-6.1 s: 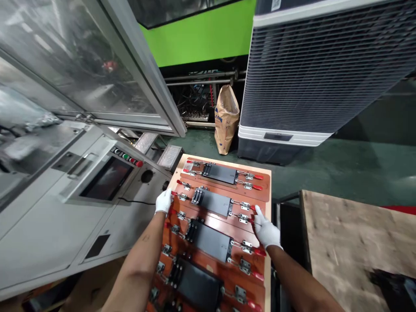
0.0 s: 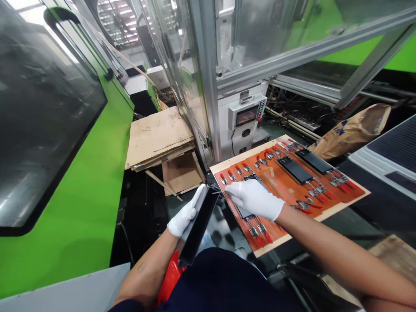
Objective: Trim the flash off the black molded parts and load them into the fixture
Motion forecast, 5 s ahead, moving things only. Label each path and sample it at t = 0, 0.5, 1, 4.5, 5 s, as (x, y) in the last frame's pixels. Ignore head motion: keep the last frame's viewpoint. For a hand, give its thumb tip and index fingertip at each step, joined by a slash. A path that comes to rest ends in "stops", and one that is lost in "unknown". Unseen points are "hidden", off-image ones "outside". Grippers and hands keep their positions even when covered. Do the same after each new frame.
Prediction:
black molded plastic part: hidden hidden (200, 200) hidden (175, 183)
thin metal trimming tool: (219, 192) (203, 212) (203, 207) (174, 170) (178, 164)
right hand: (231, 195)/(228, 195) (214, 213)/(215, 217) (210, 208)/(213, 213) (178, 176)/(175, 180) (178, 172)/(174, 177)

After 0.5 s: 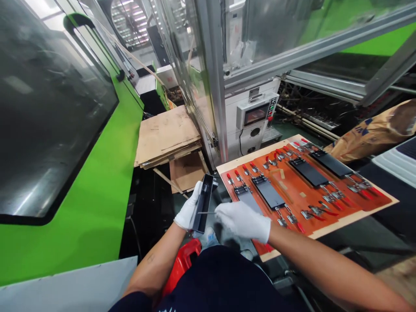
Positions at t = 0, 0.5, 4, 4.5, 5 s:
black molded plastic part: hidden (205, 201) hidden (181, 183) (184, 184)
thin metal trimming tool: (208, 213) (208, 208) (180, 170) (184, 164) (192, 164)
right hand: (219, 215)/(220, 219) (215, 210)/(218, 215) (184, 176)/(181, 180) (184, 172)/(180, 177) (189, 174)/(192, 176)

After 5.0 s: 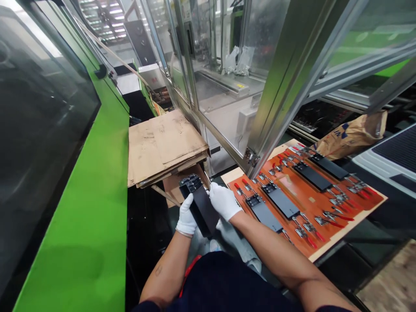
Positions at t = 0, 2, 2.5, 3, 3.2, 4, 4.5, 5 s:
black molded plastic part: (202, 206) (198, 206) (191, 213) (188, 217) (190, 216) (196, 219) (193, 210) (183, 200)
thin metal trimming tool: (207, 179) hidden (186, 184) (186, 184) (186, 185) (196, 176) (191, 188) (192, 203)
left hand: (194, 193)/(199, 191) (185, 196)/(191, 194) (177, 202)/(183, 199) (176, 207)/(183, 202) (176, 206)/(184, 203) (182, 210)/(189, 204) (186, 198)/(192, 196) (186, 194)/(165, 182)

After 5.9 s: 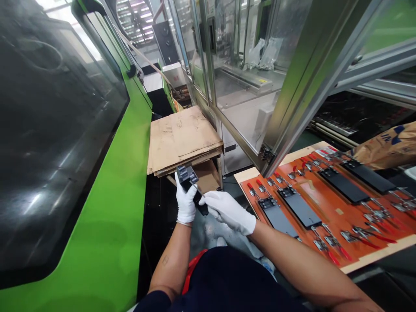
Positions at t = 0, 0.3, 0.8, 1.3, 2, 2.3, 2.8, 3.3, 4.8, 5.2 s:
black molded plastic part: (192, 188) (181, 186) (180, 184) (175, 184) (178, 184) (178, 185) (178, 183) (176, 186) (194, 189) (198, 191)
thin metal trimming tool: (198, 191) (218, 195) (212, 195) (210, 196) (206, 204) (207, 204) (192, 224) (203, 204) (211, 200) (212, 210)
left hand: (191, 184)/(185, 175) (156, 177)/(174, 166) (151, 176)/(172, 161) (145, 176)/(166, 159) (150, 175)/(172, 160) (149, 175)/(172, 160) (149, 176)/(169, 158) (145, 180)/(165, 162) (181, 178)/(195, 178) unknown
right hand: (205, 197)/(202, 203) (223, 199)/(220, 208) (219, 201)/(215, 207) (216, 201)/(212, 207) (217, 209)/(212, 209) (215, 212)/(210, 214) (205, 230)/(201, 233) (210, 214)/(205, 217) (221, 206)/(211, 208) (223, 208)/(214, 212)

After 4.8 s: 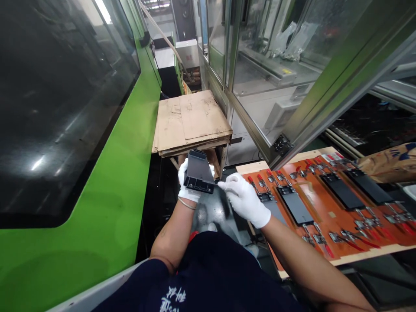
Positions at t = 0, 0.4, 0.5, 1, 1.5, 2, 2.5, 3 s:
black molded plastic part: (199, 172) (203, 174) (204, 174) (204, 175) (207, 175) (206, 172) (186, 158) (181, 158)
thin metal trimming tool: (215, 184) (215, 193) (215, 186) (209, 188) (209, 189) (209, 190) (226, 184) (221, 186)
right hand: (224, 191)/(214, 191) (226, 192)/(216, 195) (226, 191)/(215, 193) (221, 192)/(211, 193) (220, 190)/(209, 190) (224, 191)/(213, 193) (244, 197)/(230, 190) (234, 197)/(223, 194)

